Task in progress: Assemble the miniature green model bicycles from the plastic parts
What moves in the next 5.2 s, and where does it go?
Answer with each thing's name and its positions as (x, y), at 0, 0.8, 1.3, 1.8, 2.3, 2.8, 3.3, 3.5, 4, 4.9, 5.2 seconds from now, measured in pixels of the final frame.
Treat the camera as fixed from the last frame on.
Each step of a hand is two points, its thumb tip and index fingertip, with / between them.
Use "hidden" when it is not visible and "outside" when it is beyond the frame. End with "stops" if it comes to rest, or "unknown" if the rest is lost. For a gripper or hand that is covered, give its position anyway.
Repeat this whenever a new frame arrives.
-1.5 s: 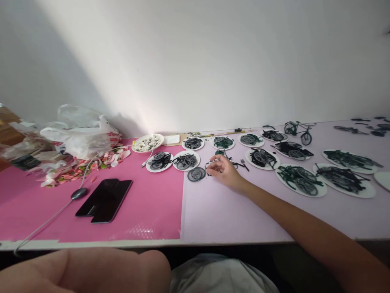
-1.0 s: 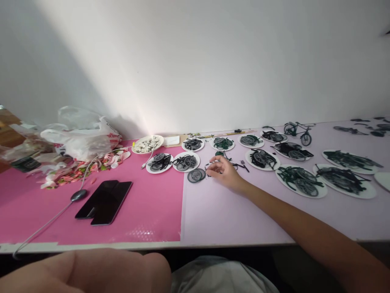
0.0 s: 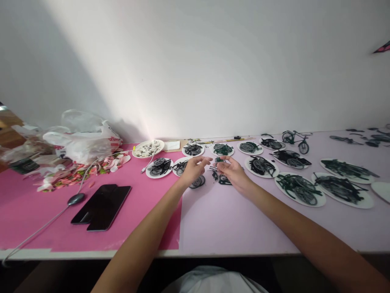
left hand: (213, 158)/(212, 163) (219, 170)/(215, 169) (220, 170)/(216, 171) (219, 170)/(217, 168) (217, 167)/(216, 166) (220, 167)/(218, 169) (221, 169)/(219, 172) (221, 170)/(219, 172) (217, 169)/(217, 174) (216, 169)/(213, 170) (217, 168)/(213, 170)
right hand: (218, 165)/(221, 160) (216, 168)/(219, 165) (216, 167)/(220, 164) (217, 167)/(220, 165) (217, 164)/(220, 164) (215, 173)/(211, 158) (216, 174)/(210, 161) (215, 174)/(211, 162) (214, 175)/(211, 162) (223, 168)/(219, 158) (243, 175)/(249, 176)

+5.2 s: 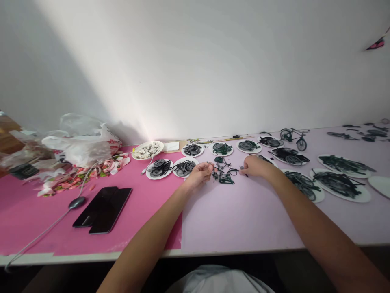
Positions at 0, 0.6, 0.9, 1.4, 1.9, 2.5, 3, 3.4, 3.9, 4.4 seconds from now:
small black screwdriver: (244, 172) (243, 172) (237, 169) (223, 159) (219, 160) stops
left hand: (216, 167)/(212, 169) (217, 168)/(214, 170) (217, 168)/(214, 171) (212, 162)/(209, 167) stops
right hand: (242, 173)/(248, 174) (246, 178)/(245, 176) (239, 170)/(239, 170) (225, 157)/(221, 157) (222, 159)/(220, 160) stops

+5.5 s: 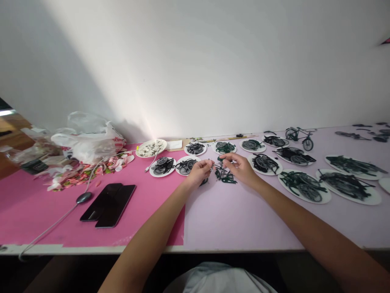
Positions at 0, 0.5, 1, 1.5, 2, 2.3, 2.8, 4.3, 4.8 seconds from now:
right hand: (223, 161)/(220, 159) (224, 159)/(219, 159) (220, 167)/(222, 168) (220, 164)/(224, 171) (220, 164)/(222, 172) (219, 167)/(222, 169) (220, 163)/(226, 175) (220, 160)/(223, 173) (218, 165)/(222, 168)

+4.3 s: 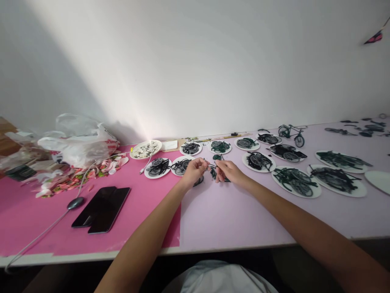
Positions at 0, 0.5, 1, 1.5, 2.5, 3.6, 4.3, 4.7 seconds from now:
right hand: (215, 159)/(219, 173) (213, 165)/(217, 167) (215, 162)/(219, 172) (214, 163)/(217, 169) (214, 164)/(215, 175) (213, 167)/(214, 174) (213, 161)/(214, 173) (210, 167)/(209, 169)

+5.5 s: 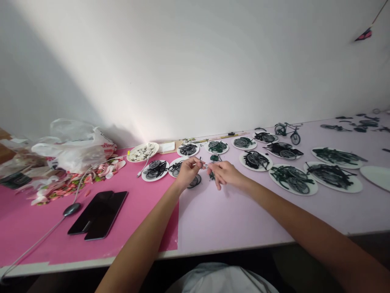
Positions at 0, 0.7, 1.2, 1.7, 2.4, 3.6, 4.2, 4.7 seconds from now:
right hand: (207, 164)/(209, 175) (210, 164)/(209, 173) (209, 164)/(207, 172) (209, 168)/(210, 175) (209, 164)/(212, 173) (210, 165)/(215, 169) (211, 166)/(208, 167) (208, 165)/(211, 175)

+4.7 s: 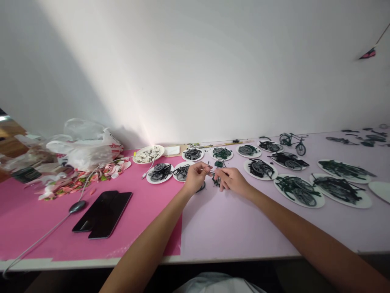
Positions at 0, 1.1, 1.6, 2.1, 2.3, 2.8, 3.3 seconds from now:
right hand: (214, 170)/(217, 181) (216, 170)/(221, 178) (216, 169)/(219, 176) (215, 169)/(214, 170) (215, 171)/(213, 169) (216, 173)/(215, 178) (217, 170)/(218, 180)

